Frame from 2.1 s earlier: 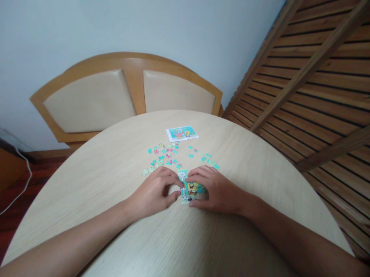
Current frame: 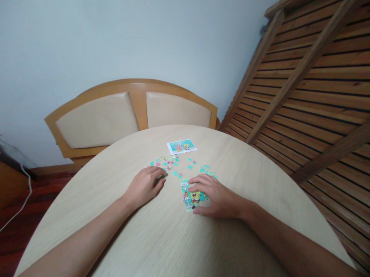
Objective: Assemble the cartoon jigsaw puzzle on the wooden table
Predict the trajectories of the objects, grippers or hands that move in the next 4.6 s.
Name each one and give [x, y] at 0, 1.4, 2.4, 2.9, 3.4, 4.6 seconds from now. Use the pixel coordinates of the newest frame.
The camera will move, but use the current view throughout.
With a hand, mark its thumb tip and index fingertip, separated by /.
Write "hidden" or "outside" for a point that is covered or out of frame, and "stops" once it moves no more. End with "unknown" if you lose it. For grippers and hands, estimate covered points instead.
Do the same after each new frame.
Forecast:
left hand: [164, 179]/[167, 177] [158, 179]/[164, 171] [152, 174]/[155, 172] [153, 174]/[154, 173] [153, 171]/[154, 171] [172, 177]/[173, 178]
right hand: [194, 215]/[188, 193] [196, 206]/[192, 187] [201, 193]/[195, 188] [200, 192]/[195, 188] [204, 185]/[199, 175] [199, 210]/[196, 195]

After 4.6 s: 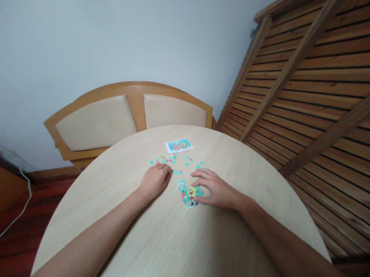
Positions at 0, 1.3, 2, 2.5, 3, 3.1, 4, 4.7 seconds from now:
left hand: [170, 173]/[172, 175] [178, 193]/[181, 198] [180, 190]/[183, 193] [183, 194]/[184, 193] [184, 194]/[184, 195] [181, 185]/[182, 183] [166, 172]/[170, 173] [167, 182]/[168, 186]

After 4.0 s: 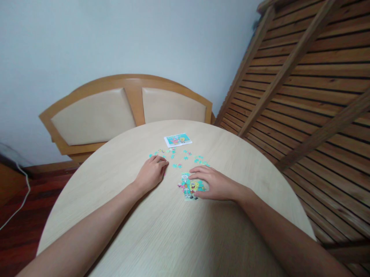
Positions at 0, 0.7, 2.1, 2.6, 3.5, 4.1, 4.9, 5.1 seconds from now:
bright pink puzzle piece: hidden [166, 174] [175, 186] [176, 188] [181, 188] stops
left hand: [165, 166]/[170, 166] [166, 175]/[167, 179] [179, 189]/[176, 188] [174, 191]/[177, 190] [182, 193]/[180, 190] [182, 185]/[182, 178] [186, 160]/[184, 156] [181, 167]/[182, 166]

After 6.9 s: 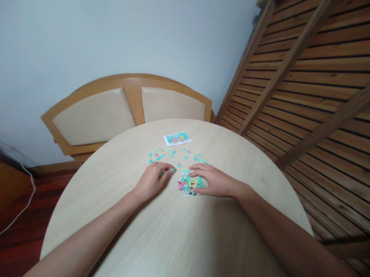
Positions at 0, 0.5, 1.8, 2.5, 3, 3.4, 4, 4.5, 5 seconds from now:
turquoise puzzle piece: [172, 169] [178, 171] [181, 177] [181, 178] [181, 179] stops
green and turquoise puzzle piece: hidden hidden hidden hidden hidden hidden hidden [169, 167] [173, 176]
left hand: [171, 172]/[175, 170] [177, 169]/[179, 169] [179, 177]/[182, 177] [180, 178]/[181, 179] [182, 182]/[181, 182] [183, 197]/[184, 179] [173, 165]/[171, 156] [171, 168]/[170, 172] [170, 177]/[175, 175]

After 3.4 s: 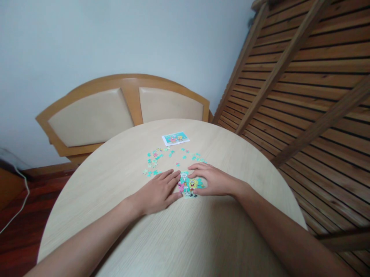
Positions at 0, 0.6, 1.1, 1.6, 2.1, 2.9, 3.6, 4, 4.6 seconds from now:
green and turquoise puzzle piece: hidden hidden [168, 166] [172, 175] [175, 176] [177, 175] stops
left hand: [182, 196]/[183, 178] [172, 165]/[170, 155] [169, 167]/[169, 171] [169, 176]/[174, 174] [171, 177]/[179, 175] [175, 174]/[178, 174] [177, 176]/[179, 175] [178, 176]/[179, 177] [179, 183]/[180, 181]

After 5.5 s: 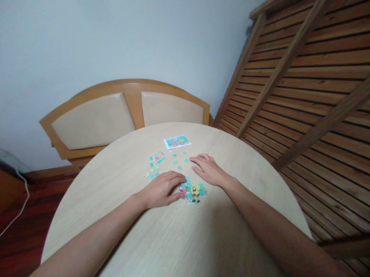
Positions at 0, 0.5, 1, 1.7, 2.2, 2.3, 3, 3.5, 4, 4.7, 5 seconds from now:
pink and turquoise puzzle piece: [195, 167] [198, 174] [198, 174] [195, 174] [186, 182] [185, 182] [179, 185] [179, 183] [178, 183] [177, 186] [179, 190]
left hand: [183, 194]/[188, 183] [179, 189]/[183, 185] [180, 188]/[185, 186] [181, 185]/[185, 183] [185, 181]/[185, 184] [185, 182]/[185, 184] [176, 185]/[180, 187] [176, 181]/[180, 182] [177, 184]/[180, 183] [176, 187]/[178, 186] [179, 192]/[181, 191]
right hand: [192, 167]/[189, 160] [199, 177]/[195, 173] [200, 177]/[197, 174] [196, 176]/[193, 175] [184, 183]/[187, 181] [184, 184]/[187, 182] [192, 199]/[185, 185] stops

